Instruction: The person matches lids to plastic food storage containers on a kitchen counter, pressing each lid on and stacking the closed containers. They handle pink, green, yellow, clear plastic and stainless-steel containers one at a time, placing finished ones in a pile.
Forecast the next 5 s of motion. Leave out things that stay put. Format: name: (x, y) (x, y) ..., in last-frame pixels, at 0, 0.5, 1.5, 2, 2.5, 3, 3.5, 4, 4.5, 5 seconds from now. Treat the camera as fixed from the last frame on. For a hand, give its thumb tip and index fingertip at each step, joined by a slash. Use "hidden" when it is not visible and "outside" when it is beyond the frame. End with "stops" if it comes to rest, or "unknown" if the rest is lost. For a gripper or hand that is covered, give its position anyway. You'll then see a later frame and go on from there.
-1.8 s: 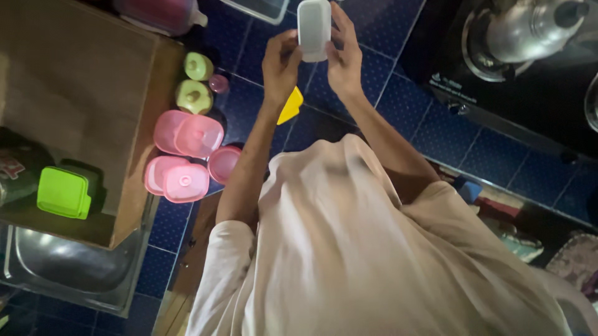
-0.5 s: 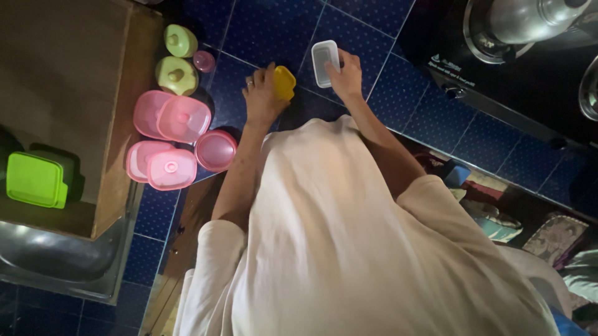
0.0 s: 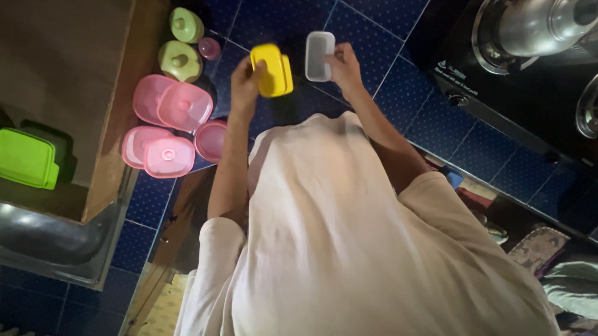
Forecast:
small translucent white container: (320, 56) (287, 32) (316, 103) (328, 180) (341, 194) (274, 96) (320, 151) (327, 155) (294, 127) (299, 132)
yellow plastic lid: (272, 70) (275, 52) (307, 127) (309, 194) (333, 219) (274, 118) (309, 167) (311, 171) (288, 141) (288, 141)
left hand: (262, 65)/(264, 59) (267, 44)/(262, 32) (316, 128)/(299, 92) (374, 212)/(319, 201) (346, 233)/(314, 196) (270, 131)/(253, 113) (330, 186)/(305, 140) (333, 191)/(311, 157) (295, 175)/(279, 128) (300, 176)/(276, 106)
right hand: (326, 58)/(332, 53) (300, 48)/(297, 39) (318, 136)/(331, 68) (350, 203)/(350, 152) (408, 228)/(410, 210) (306, 135)/(301, 80) (335, 179)/(336, 150) (336, 175)/(342, 132) (297, 162)/(309, 88) (292, 151)/(300, 103)

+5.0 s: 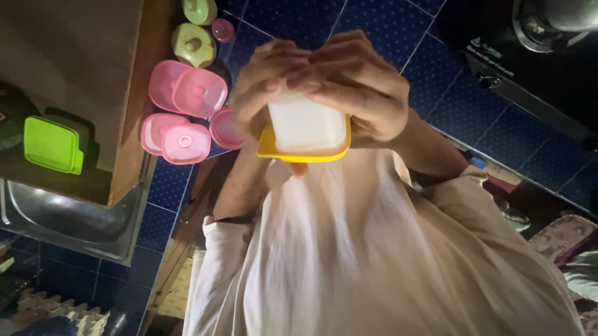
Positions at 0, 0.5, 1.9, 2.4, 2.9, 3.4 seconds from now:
small translucent white container: (306, 121) (330, 156) (323, 112) (300, 6) hidden hidden
yellow plastic lid: (304, 155) (326, 189) (323, 148) (302, 37) (297, 5) (273, 6)
left hand: (303, 173)/(279, 86) (324, 142)/(302, 124) (320, 158)/(286, 93) (295, 24)/outside outside (270, 9)/outside
right hand: (295, 140)/(312, 87) (349, 210)/(333, 117) (337, 175)/(354, 76) (315, 25)/outside outside outside

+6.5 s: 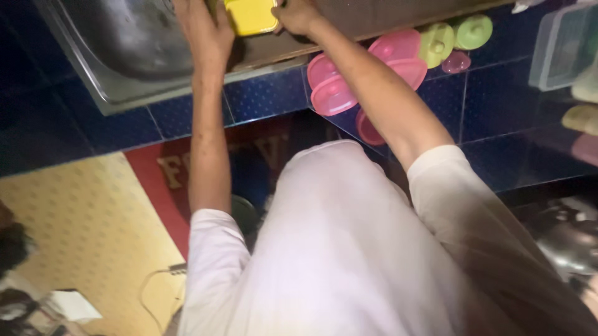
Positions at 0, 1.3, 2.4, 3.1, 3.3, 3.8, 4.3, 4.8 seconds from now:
yellow plastic lid: (252, 13) (266, 22) stops
clear rectangular container: hidden (576, 114) (547, 117) (484, 167) (477, 165) (470, 163) stops
blue-rimmed clip lid: hidden hidden hidden hidden hidden hidden (531, 8) (512, 3)
right hand: (274, 7)/(276, 11) (563, 122)/(560, 112) (528, 146)/(541, 137) (486, 181)/(504, 171) (482, 180)/(499, 169) (544, 133)/(552, 124) (545, 37)/(528, 40) (528, 30)/(521, 28)

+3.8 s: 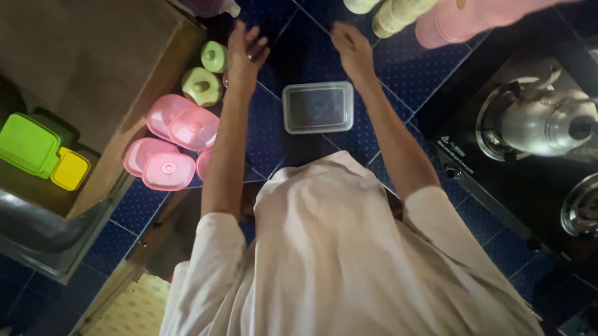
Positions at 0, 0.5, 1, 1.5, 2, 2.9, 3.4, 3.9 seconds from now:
blue-rimmed clip lid: hidden (215, 4) (220, 6) (272, 14) (313, 63) (312, 104) (315, 111) (318, 117)
left hand: (241, 35)/(244, 26) (225, 42)/(249, 34) (231, 50)/(255, 48) (228, 25)/(228, 17) (276, 68)/(273, 53) (264, 109)/(258, 92) (276, 116)/(267, 104) (280, 119)/(274, 109)
right hand: (335, 39)/(337, 26) (247, 1)/(249, 10) (251, 2)/(250, 4) (320, 16)/(319, 9) (361, 58)/(355, 46) (360, 102)/(366, 79) (357, 107)/(361, 92) (359, 111)/(362, 99)

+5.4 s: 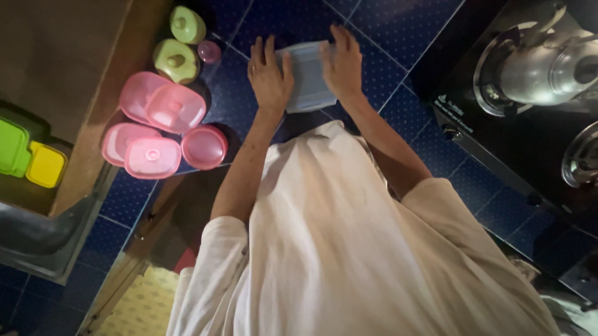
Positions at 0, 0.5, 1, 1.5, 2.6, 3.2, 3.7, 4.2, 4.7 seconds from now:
clear rectangular container: (307, 79) (308, 77) (309, 83) (312, 101) (306, 80) (302, 75) (296, 110) (290, 120) (300, 120)
blue-rimmed clip lid: (307, 77) (308, 74) (309, 80) (312, 99) (304, 78) (277, 81) (273, 121) (273, 160) (283, 162)
left hand: (288, 55)/(270, 37) (274, 55)/(263, 62) (276, 58)/(267, 62) (285, 82)/(277, 64) (269, 63)/(264, 45) (257, 83)/(260, 49) (289, 157)/(249, 83) (334, 209)/(228, 141) (345, 215)/(237, 144)
right hand: (323, 46)/(335, 27) (341, 39)/(345, 50) (346, 41)/(344, 53) (339, 74)/(338, 61) (376, 32)/(345, 11) (295, 148)/(350, 62) (314, 209)/(351, 107) (376, 223)/(331, 128) (377, 216)/(345, 128)

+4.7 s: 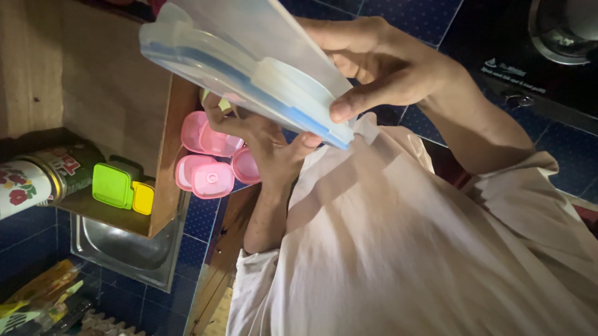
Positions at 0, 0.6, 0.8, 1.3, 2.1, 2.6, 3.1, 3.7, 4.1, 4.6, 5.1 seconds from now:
clear rectangular container: (262, 51) (335, 38) (353, 35) (335, 45) (306, 36) (317, 70) (306, 33) outside outside (231, 66) (156, 97)
blue-rimmed clip lid: (241, 82) (370, 40) (402, 38) (382, 40) (341, 31) (318, 39) outside outside outside (230, 65) (153, 96)
left hand: (318, 129)/(217, 90) (335, 93)/(308, 84) (366, 90)/(368, 68) (390, 114)/(250, 19) (363, 74)/(302, 23) (361, 64)/(350, 57) (328, 43)/(316, 32) (229, 8)/outside (244, 11)/(234, 2) (195, 71)/(189, 52) (147, 135)/(139, 135)
right hand: (339, 116)/(282, 29) outside outside (348, 20)/(314, 14) (316, 5)/(303, 7) (279, 15)/(292, 22) outside outside outside (250, 24)/outside (171, 71)/(162, 50)

